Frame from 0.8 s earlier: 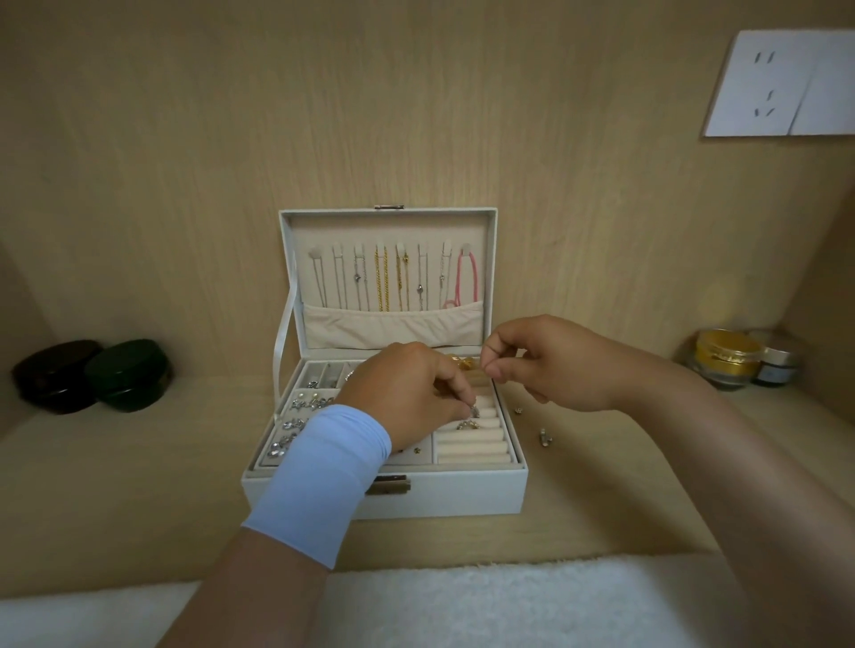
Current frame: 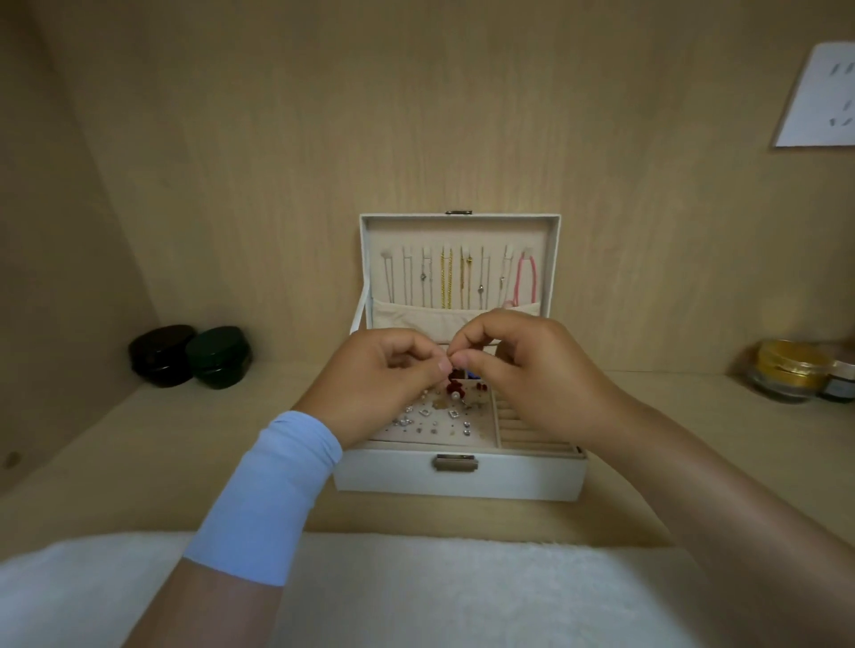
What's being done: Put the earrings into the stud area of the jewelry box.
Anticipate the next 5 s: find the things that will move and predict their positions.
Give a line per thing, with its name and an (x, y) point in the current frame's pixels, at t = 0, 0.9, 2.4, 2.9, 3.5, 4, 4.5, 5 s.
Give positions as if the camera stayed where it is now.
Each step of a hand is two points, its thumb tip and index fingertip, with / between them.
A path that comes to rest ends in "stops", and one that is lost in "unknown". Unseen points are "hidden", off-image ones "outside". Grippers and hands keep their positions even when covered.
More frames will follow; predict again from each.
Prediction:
small stud earring: (446, 357) (440, 416) hidden hidden hidden hidden hidden hidden
silver crystal stud earring: hidden hidden (605, 357) hidden hidden (444, 354) (374, 340) (372, 353)
small silver stud earring: (573, 408) (573, 408) (573, 408) (568, 402) (548, 345) (449, 345) (383, 342) (385, 352)
left hand: (448, 362)/(452, 369) (425, 411)/(445, 413) (600, 367)/(599, 351) (583, 356)/(567, 356) (466, 352)/(472, 350) (443, 356)/(448, 357) (378, 340)/(387, 350) (377, 353)/(386, 357)
right hand: (455, 356)/(452, 358) (451, 418)/(442, 423) (589, 349)/(588, 365) (568, 410)/(562, 397) (553, 350)/(546, 345) (451, 346)/(442, 334) (385, 348)/(375, 334) (387, 352)/(384, 356)

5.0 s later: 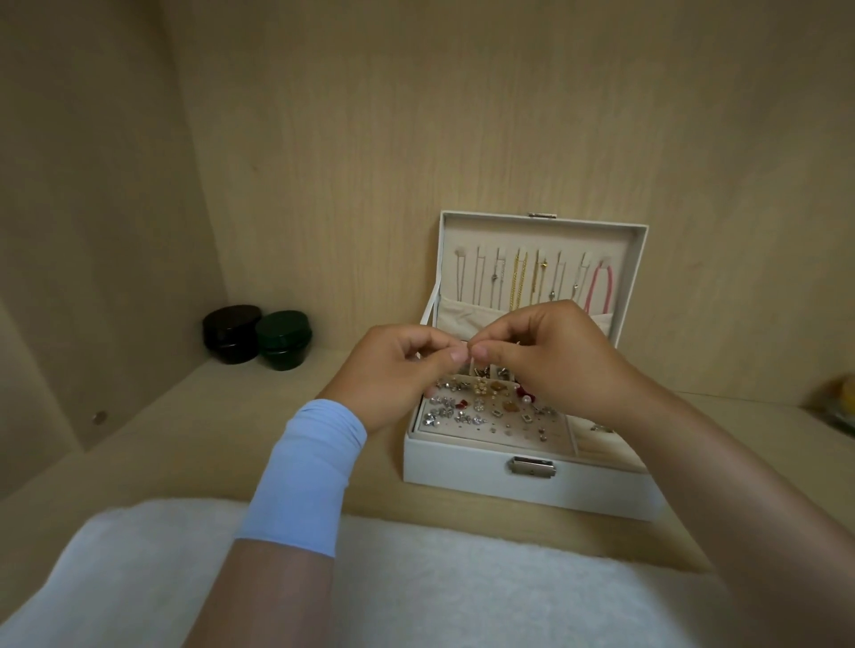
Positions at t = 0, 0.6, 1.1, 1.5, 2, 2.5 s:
silver crystal stud earring: (466, 347) (429, 339) (446, 345) (452, 351) (475, 362) (445, 413)
small silver stud earring: (472, 347) (446, 411) (454, 414) hidden hidden hidden
left hand: (461, 348)/(469, 353) (416, 334)/(441, 326) (432, 337)/(449, 334) (446, 352)/(457, 342) (464, 367)/(468, 362) (446, 419)/(450, 408)
right hand: (472, 348)/(468, 352) (448, 415)/(448, 416) (467, 420)/(468, 425) (476, 373)/(464, 376) (477, 368)/(477, 361) (445, 417)/(444, 412)

